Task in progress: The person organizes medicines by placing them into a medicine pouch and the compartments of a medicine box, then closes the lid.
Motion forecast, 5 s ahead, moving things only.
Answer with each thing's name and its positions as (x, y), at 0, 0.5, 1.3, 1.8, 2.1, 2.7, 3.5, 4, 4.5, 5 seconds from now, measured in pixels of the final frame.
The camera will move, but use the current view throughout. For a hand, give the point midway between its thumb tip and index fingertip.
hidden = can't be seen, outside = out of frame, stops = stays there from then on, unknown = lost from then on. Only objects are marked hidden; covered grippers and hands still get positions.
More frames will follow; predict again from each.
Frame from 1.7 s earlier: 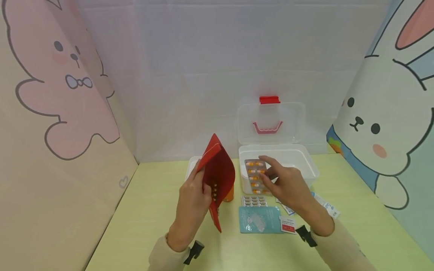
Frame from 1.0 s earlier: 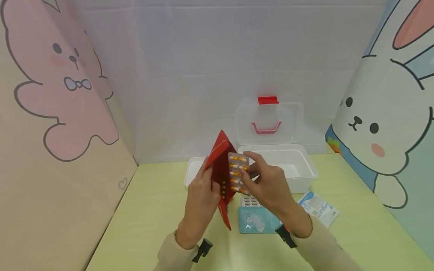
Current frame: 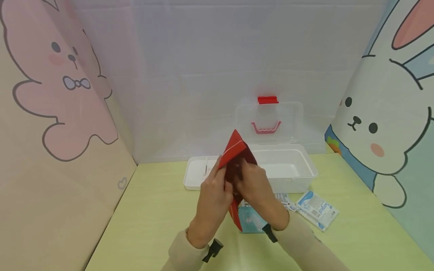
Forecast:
red medicine pouch: (236, 173) (237, 175) (237, 177) (232, 179) (228, 179) (224, 179) (215, 182) (211, 183) stops
teal sachet: (254, 221) (254, 221) (254, 221) (254, 221) (254, 221) (254, 221) (254, 221) (254, 221) (257, 219) (261, 227)
left hand: (226, 171) (228, 171) (227, 174) (224, 174) (221, 173) (215, 174) (206, 177) (202, 179) stops
right hand: (233, 169) (230, 174) (229, 182) (231, 174) (238, 167) (256, 173) (255, 205) (253, 211) (254, 213) (256, 209)

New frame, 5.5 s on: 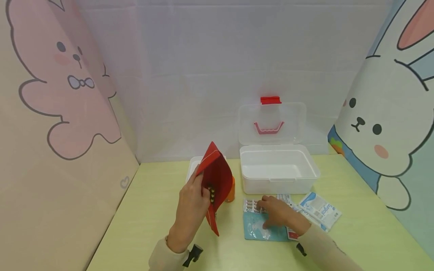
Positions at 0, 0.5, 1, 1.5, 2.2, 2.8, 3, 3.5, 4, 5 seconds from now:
red medicine pouch: (215, 184) (215, 185) (215, 185) (214, 186) (216, 183) (221, 180) (222, 179) (226, 180) (227, 180) (234, 181)
teal sachet: (265, 227) (264, 223) (260, 210) (262, 206) (267, 188) (262, 186) (256, 188) (247, 184) (242, 180) (235, 179)
left hand: (206, 180) (207, 180) (206, 180) (206, 181) (207, 178) (211, 174) (214, 174) (220, 174) (222, 173) (226, 174)
right hand: (258, 218) (259, 212) (258, 199) (260, 193) (270, 177) (269, 176) (262, 177) (250, 171) (246, 168) (237, 168)

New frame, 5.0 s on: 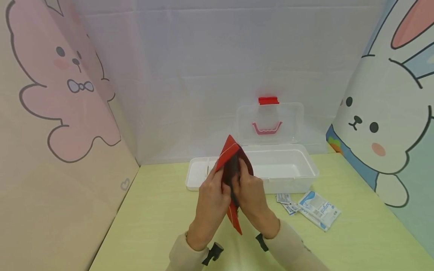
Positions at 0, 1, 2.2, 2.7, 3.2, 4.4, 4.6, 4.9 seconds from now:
red medicine pouch: (233, 181) (235, 182) (224, 183) (212, 179) (210, 180) (210, 183) stops
left hand: (225, 174) (225, 176) (216, 176) (203, 173) (201, 173) (201, 176) stops
right hand: (236, 168) (233, 182) (247, 174) (252, 187) (251, 202) (255, 209) stops

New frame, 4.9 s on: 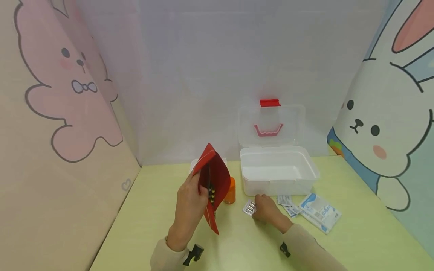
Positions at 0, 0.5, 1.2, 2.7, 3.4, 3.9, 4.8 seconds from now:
red medicine pouch: (213, 184) (213, 185) (213, 185) (221, 183) (228, 183) (232, 183) (235, 186)
silver capsule blister pack: (252, 209) (255, 213) (258, 212) (248, 185) (237, 182) (236, 185) hidden
left hand: (203, 178) (204, 179) (204, 179) (212, 176) (221, 176) (225, 178) (228, 180)
right hand: (256, 211) (254, 214) (257, 201) (249, 173) (239, 171) (239, 171) (236, 179)

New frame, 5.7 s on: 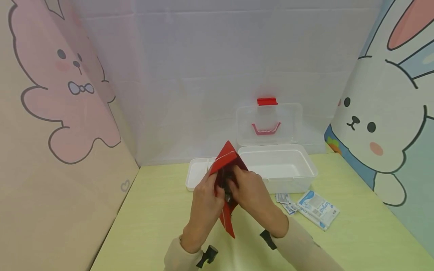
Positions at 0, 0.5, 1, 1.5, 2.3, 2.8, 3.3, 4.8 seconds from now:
red medicine pouch: (228, 184) (221, 184) (208, 183) (203, 182) (203, 183) (204, 183) (204, 184) (217, 183)
silver capsule blister pack: (228, 192) (220, 188) (207, 187) (203, 186) (203, 187) (204, 187) (204, 187) hidden
orange pill bottle: hidden hidden (228, 189) (228, 188) (228, 189) (227, 188) (237, 180) (230, 180)
left hand: (220, 179) (211, 179) (198, 178) (193, 177) (193, 178) (194, 177) (194, 177) (211, 178)
right hand: (229, 179) (236, 167) (237, 167) (225, 180) (222, 183) (222, 183) (235, 175) (228, 172)

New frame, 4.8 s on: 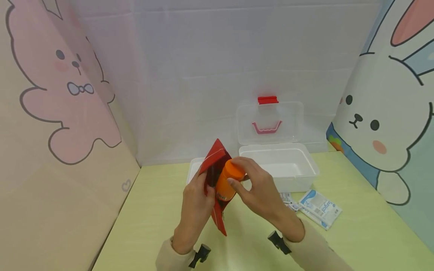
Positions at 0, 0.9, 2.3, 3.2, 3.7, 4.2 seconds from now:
red medicine pouch: (217, 183) (228, 188) (227, 191) (226, 193) (233, 198) (240, 208)
orange pill bottle: (230, 181) (231, 192) (230, 196) (231, 188) (236, 194) (246, 206)
left hand: (211, 178) (222, 182) (222, 182) (220, 179) (224, 183) (233, 190)
right hand: (228, 173) (226, 173) (225, 177) (232, 177) (241, 164) (244, 171)

